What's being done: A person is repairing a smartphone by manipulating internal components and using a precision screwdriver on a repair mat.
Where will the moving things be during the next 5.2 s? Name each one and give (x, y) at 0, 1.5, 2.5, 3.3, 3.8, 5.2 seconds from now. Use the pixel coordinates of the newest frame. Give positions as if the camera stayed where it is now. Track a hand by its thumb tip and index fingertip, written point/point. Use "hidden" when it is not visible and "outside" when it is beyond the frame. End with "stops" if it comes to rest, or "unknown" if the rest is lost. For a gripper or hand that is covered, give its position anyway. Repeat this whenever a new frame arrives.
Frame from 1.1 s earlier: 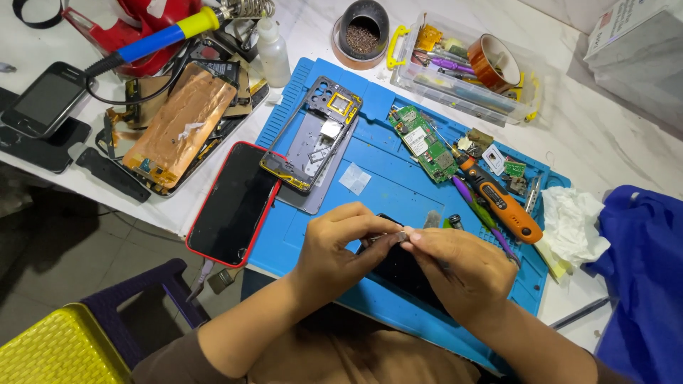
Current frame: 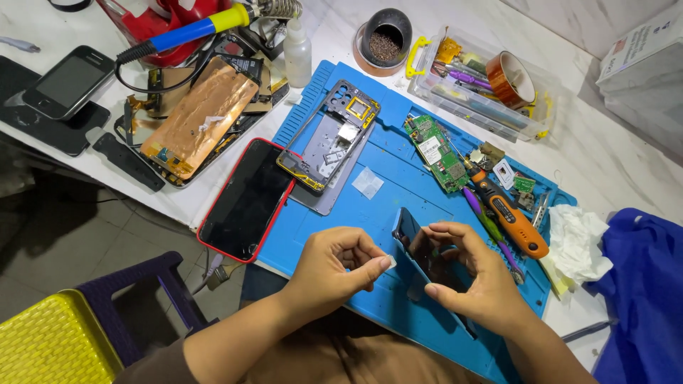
black smartphone with blue edge: (429, 267) (436, 249) (439, 244) (439, 240) (439, 240) (451, 237)
left hand: (392, 262)/(382, 268) (402, 248)/(391, 254) (403, 241)/(392, 237) (401, 236)/(395, 240) (401, 236)/(396, 240) (410, 233)/(405, 230)
right hand: (427, 285)/(430, 229) (418, 276)/(447, 231) (421, 269)/(445, 230) (418, 265)/(451, 221) (419, 265)/(449, 226) (428, 254)/(461, 231)

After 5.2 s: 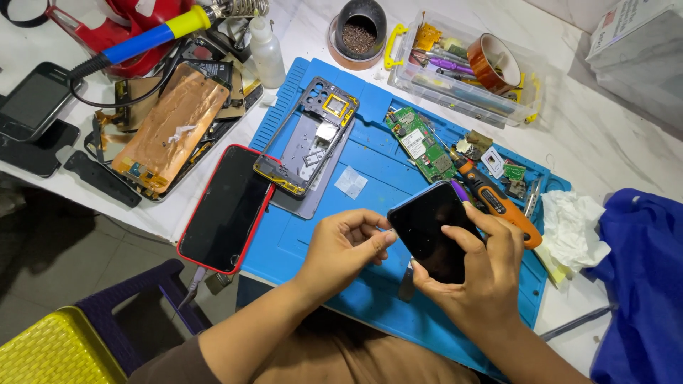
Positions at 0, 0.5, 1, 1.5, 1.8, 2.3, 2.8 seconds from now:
black smartphone with blue edge: (438, 237) (452, 253) (448, 264) (427, 314) (430, 310) (427, 305) (421, 306)
silver precision screwdriver: hidden hidden hidden (476, 258) (476, 258) (479, 249) (461, 257)
orange and black rotary tool: (499, 204) (499, 204) (499, 204) (499, 204) (499, 204) (499, 204) (499, 189)
left hand: (395, 235)/(390, 233) (377, 256)/(368, 266) (395, 255)/(383, 236) (394, 310)/(401, 323) (395, 316)/(400, 321) (387, 307)/(393, 311) (377, 313)/(388, 305)
right hand: (416, 255)/(447, 231) (445, 276)/(462, 217) (442, 298)/(456, 230) (457, 302)/(448, 250) (488, 243)/(498, 231) (473, 252)/(478, 252) (501, 218)/(507, 199)

